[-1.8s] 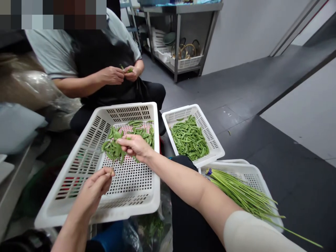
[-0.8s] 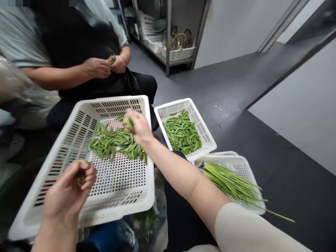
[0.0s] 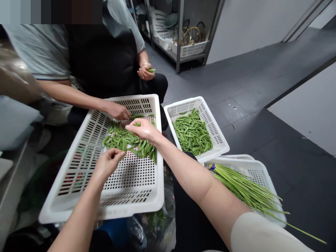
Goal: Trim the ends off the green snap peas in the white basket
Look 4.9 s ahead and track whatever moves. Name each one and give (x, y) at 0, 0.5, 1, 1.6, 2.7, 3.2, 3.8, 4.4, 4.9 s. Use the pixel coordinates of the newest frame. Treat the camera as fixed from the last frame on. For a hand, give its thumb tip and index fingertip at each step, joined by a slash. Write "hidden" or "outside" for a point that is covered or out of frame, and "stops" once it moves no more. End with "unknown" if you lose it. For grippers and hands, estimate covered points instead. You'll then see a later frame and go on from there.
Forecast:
handful of green snap peas: (138, 125) hidden hidden (126, 138) (145, 127) (130, 138) (124, 151) (128, 134) (121, 144)
green snap pea pod: hidden hidden hidden hidden hidden hidden (112, 154) (114, 143) (108, 155)
left hand: (126, 152)/(123, 157) (108, 164)/(109, 171) (112, 165)/(112, 174) (107, 177)/(110, 179) (136, 151)/(137, 154) (130, 152)/(126, 158) (111, 159)/(111, 162) (115, 155)/(116, 161) (107, 149)/(107, 159)
right hand: (123, 128)/(129, 131) (119, 159)/(114, 163) (119, 161)/(113, 165) (107, 146)/(115, 145) (135, 118)/(135, 115) (122, 143)/(125, 143) (117, 152)/(117, 155) (111, 130)/(119, 138) (102, 156)/(115, 158)

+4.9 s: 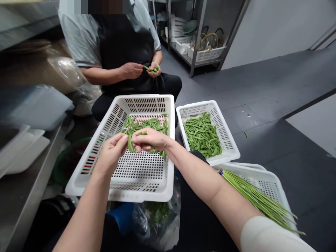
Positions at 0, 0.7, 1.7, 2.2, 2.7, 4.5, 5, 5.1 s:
handful of green snap peas: (142, 134) (164, 118) (148, 130) (146, 129) (137, 142) (155, 120) (147, 127) (146, 128)
green snap pea pod: hidden hidden (133, 145) (132, 143) (109, 138) hidden hidden hidden
left hand: (130, 137)/(128, 146) (146, 147)/(146, 153) (129, 153)/(129, 156) (127, 151)/(127, 153) (120, 142)/(118, 149) unknown
right hand: (126, 141)/(135, 146) (164, 101)/(161, 107) (140, 137)/(143, 139) (138, 137)/(140, 138) (129, 152)/(131, 153) (142, 123)/(149, 124) (137, 130)/(144, 134) (137, 131)/(143, 134)

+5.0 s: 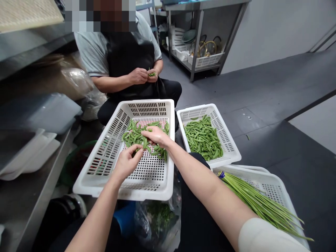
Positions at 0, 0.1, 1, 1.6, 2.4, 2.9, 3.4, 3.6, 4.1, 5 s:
handful of green snap peas: (149, 130) (148, 130) (142, 139) (139, 144) hidden hidden hidden hidden hidden hidden
green snap pea pod: hidden hidden hidden hidden hidden (147, 150) (131, 149) (130, 147) (130, 149) (129, 165)
left hand: (143, 150)/(144, 152) (143, 150)/(144, 151) (136, 144)/(130, 152) (126, 144)/(125, 149) unknown
right hand: (140, 132)/(146, 135) (140, 133)/(144, 136) (130, 148)/(139, 146) (127, 146)/(130, 148) (186, 115)/(186, 113) (156, 159)/(154, 159) (123, 157)/(135, 154) (122, 154)/(131, 157) (123, 157)/(130, 167) (121, 169)/(135, 166)

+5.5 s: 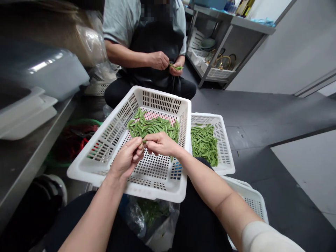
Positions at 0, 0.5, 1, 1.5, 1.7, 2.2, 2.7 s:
small bunch of green snap peas: hidden hidden (155, 145) (151, 148) (150, 143) (150, 137) (153, 155)
left hand: (146, 140)/(139, 149) (140, 145)/(138, 152) (131, 147)/(134, 149) (139, 151)/(137, 158) (139, 149)/(137, 154) (143, 146)/(142, 155) (146, 150)/(135, 161)
right hand: (146, 144)/(147, 150) (153, 132)/(150, 135) (155, 148)/(155, 148) (149, 151)/(148, 153) (142, 145)/(145, 147) (144, 132)/(150, 136) (138, 151)/(148, 158)

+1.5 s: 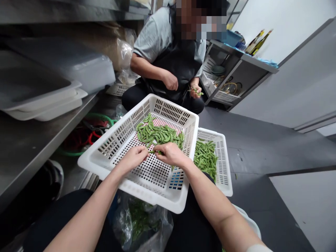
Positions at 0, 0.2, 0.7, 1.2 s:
small bunch of green snap peas: (159, 152) (160, 147) (163, 141) (163, 159)
left hand: (149, 152)/(146, 158) (150, 150)/(148, 155) (155, 148)/(152, 157) (160, 152)/(146, 160)
right hand: (156, 154)/(155, 157) (153, 148)/(155, 150) (160, 136)/(162, 140) (152, 152)/(157, 160)

